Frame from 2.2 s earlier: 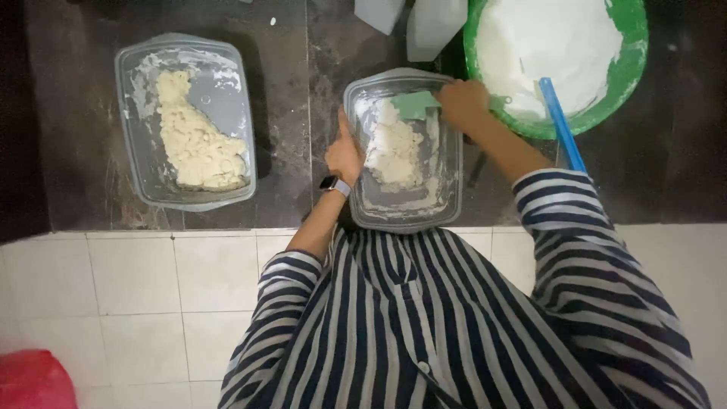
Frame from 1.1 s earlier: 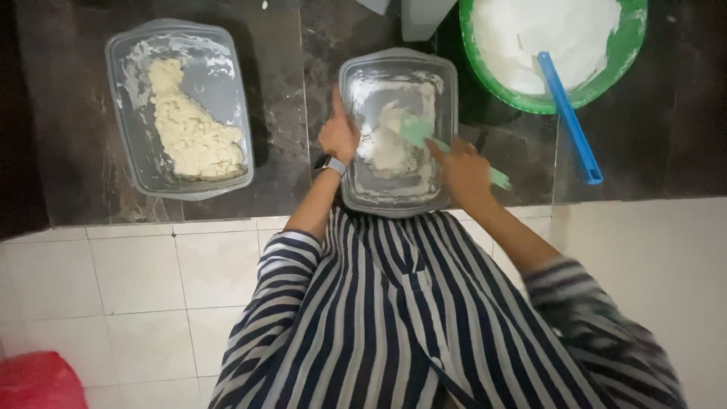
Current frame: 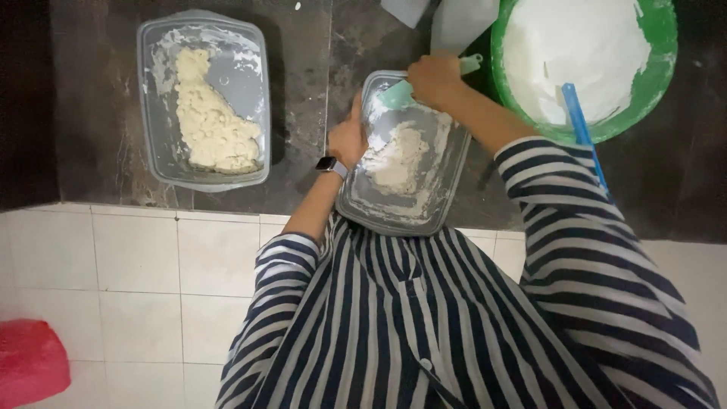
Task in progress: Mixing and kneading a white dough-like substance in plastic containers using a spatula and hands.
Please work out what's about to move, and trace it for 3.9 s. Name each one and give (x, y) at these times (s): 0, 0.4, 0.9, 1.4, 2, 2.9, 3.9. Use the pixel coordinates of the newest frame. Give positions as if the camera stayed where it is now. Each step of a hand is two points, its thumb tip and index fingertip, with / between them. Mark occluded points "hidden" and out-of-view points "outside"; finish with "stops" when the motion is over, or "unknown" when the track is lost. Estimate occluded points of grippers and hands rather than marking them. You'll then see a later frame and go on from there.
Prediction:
clear plastic container with white dough: (404, 153) (398, 157) (403, 153) (395, 136) (416, 140) stops
mint green spatula: (427, 81) (409, 109) (431, 181) (469, 164) (458, 209) (463, 151) (479, 130)
left hand: (360, 130)/(357, 91) (368, 128)/(359, 90) (363, 124)/(359, 87) (343, 147)/(319, 139) (364, 113)/(340, 82) (350, 107)/(342, 83) (352, 109)/(343, 87)
right hand: (415, 90)/(423, 86) (409, 113)/(390, 118) (434, 197)/(409, 180) (475, 173)/(478, 181) (447, 214)/(459, 196) (456, 170)/(462, 169) (483, 136)/(476, 131)

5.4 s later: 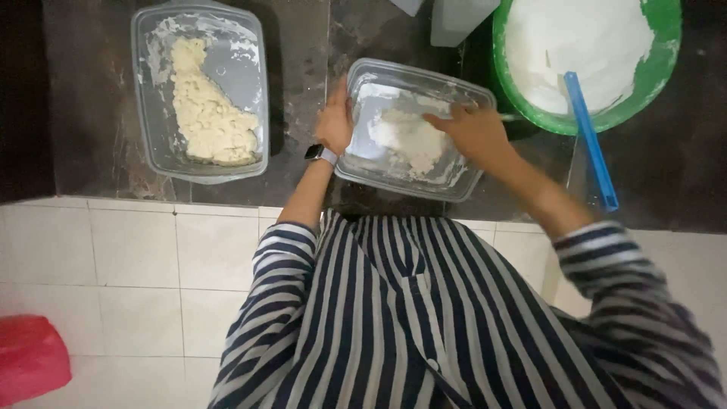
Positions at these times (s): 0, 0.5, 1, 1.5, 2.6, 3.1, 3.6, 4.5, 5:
clear plastic container with white dough: (413, 130) (416, 132) (419, 134) (424, 125) (422, 125) (420, 121) (423, 117) stops
mint green spatula: (460, 120) (471, 165) (478, 161) (483, 159) (438, 161) (430, 165) (417, 148) (436, 190) (430, 175)
left hand: (348, 99)/(345, 74) (351, 101)/(346, 76) (350, 118)/(340, 92) (351, 142)/(333, 124) (345, 117)/(342, 104) (342, 120)/(339, 108) (344, 137)/(340, 125) (368, 125)/(361, 105) (365, 129)/(362, 106)
right hand: (469, 123)/(427, 114) (477, 180)/(449, 153) (479, 169)/(475, 167) (484, 194)/(486, 177) (448, 183)/(430, 153) (429, 173)/(413, 154) (420, 157)/(419, 143) (431, 196)/(431, 187) (426, 173)/(416, 167)

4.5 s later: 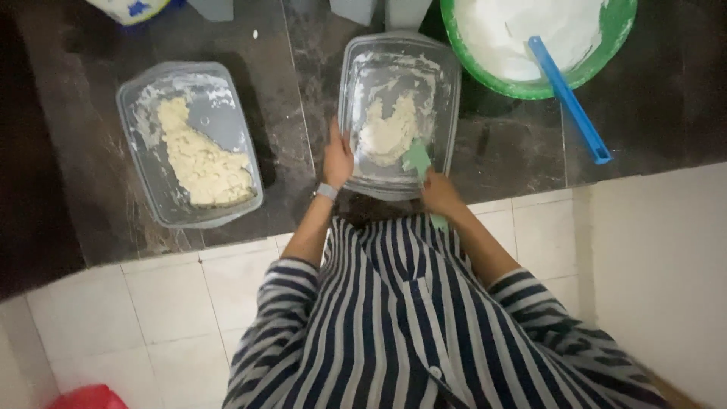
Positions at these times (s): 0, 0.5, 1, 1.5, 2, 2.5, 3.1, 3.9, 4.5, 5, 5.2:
clear plastic container with white dough: (399, 116) (396, 113) (396, 113) (400, 112) (397, 111) (400, 111) (397, 111) (387, 146) (394, 130) (385, 110) (350, 111)
mint green spatula: (427, 182) (417, 169) (404, 133) (412, 139) (414, 158) (397, 149) (444, 119) (396, 116) (407, 154) (429, 89) (399, 154)
left hand: (345, 136)/(334, 119) (344, 140)/(336, 120) (343, 139)/(333, 120) (344, 131)/(340, 118) (341, 130)/(338, 117) (344, 134)/(340, 121) (341, 130)/(337, 114) (339, 123)/(343, 108) (343, 106)/(345, 95) (338, 125)/(325, 110) (322, 150)/(308, 147)
right hand: (423, 189)/(422, 180) (413, 168)/(402, 165) (409, 145)/(392, 117) (423, 165)/(402, 141) (427, 167)/(403, 159) (403, 158)/(401, 148) (458, 134)/(454, 142) (395, 117)/(390, 122) (420, 167)/(404, 158) (460, 107)/(447, 104) (411, 163)/(386, 151)

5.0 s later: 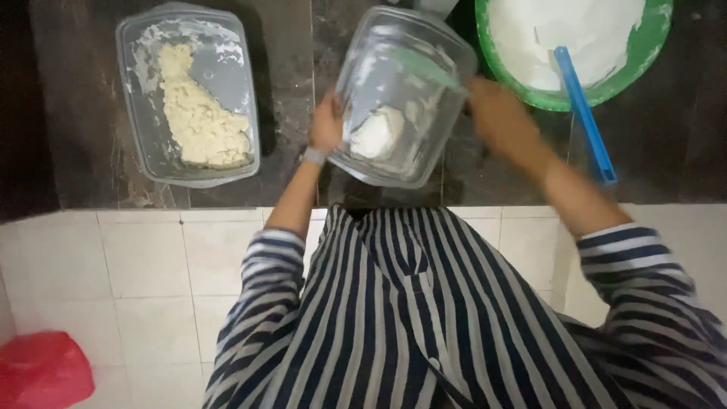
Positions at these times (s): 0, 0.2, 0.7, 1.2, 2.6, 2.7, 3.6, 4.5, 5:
clear plastic container with white dough: (401, 98) (366, 92) (391, 107) (395, 112) (403, 104) (403, 103) (403, 107) (400, 115) (406, 119)
mint green spatula: (452, 83) (409, 145) (469, 140) (422, 186) (402, 121) (403, 117) (409, 118) (429, 152) (429, 152)
blue-handled white spatula: (577, 95) (577, 95) (577, 95) (577, 95) (577, 95) (577, 95) (577, 95) (577, 95) (576, 71)
left hand: (351, 105)/(340, 87) (330, 128)/(316, 123) (425, 180)/(427, 177) (328, 78)/(322, 53) (329, 80)/(321, 58) (331, 79)/(323, 60) (331, 90)/(321, 66) (327, 104)/(317, 85) (334, 109)/(324, 89)
right hand: (480, 106)/(468, 101) (419, 156)/(397, 140) (470, 158)/(470, 144) (413, 194)/(418, 200) (413, 141)/(400, 116) (417, 141)/(400, 111) (417, 141)/(409, 122) (547, 117)/(566, 96) (572, 105)/(581, 82)

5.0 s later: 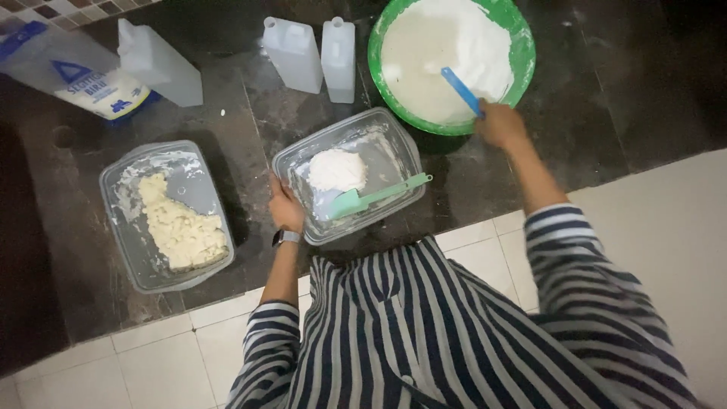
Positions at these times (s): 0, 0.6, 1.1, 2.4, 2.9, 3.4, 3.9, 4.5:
blue-handled white spatula: (469, 99) (470, 104) (468, 125) (529, 106) (476, 113) (470, 119) (461, 135) (407, 183)
left hand: (283, 186)/(272, 173) (283, 188)/(272, 177) (281, 184)/(273, 175) (283, 180)/(270, 164) (283, 180)/(271, 169) (282, 185)/(269, 172) (300, 179)/(287, 160) (294, 177)/(282, 161)
right hand: (478, 124)/(479, 105) (491, 144)/(485, 120) (496, 174)/(496, 161) (563, 113)/(560, 105) (504, 138)/(499, 125) (507, 167)/(496, 147) (485, 175)/(486, 162) (453, 205)/(442, 201)

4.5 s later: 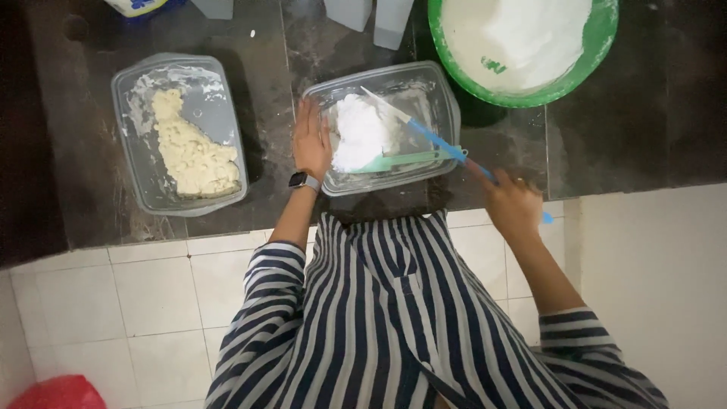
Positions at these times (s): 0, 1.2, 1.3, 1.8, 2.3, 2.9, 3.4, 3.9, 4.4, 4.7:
mint green spatula: (407, 159) (407, 159) (407, 159) (407, 159) (407, 159) (407, 159) (407, 159) (441, 151) (410, 163) (412, 144)
blue-handled white spatula: (450, 150) (527, 71) (534, 79) (542, 104) (442, 154) (551, 96) (543, 89) stops
left hand: (325, 120)/(316, 100) (326, 123)/(321, 104) (326, 123)/(321, 104) (325, 122)/(318, 105) (324, 120)/(317, 103) (323, 120)/(317, 103) (321, 121)/(315, 104) (322, 130)/(315, 114) (318, 136)/(319, 112) (317, 140)/(320, 111)
right hand: (493, 184)/(481, 177) (542, 105)/(543, 89) (550, 117)/(548, 104) (552, 157)/(558, 139) (477, 206)/(468, 186) (552, 140)/(567, 127) (488, 116)/(487, 108) (434, 154)/(411, 134) (397, 164)/(392, 156) (410, 150)/(397, 132)

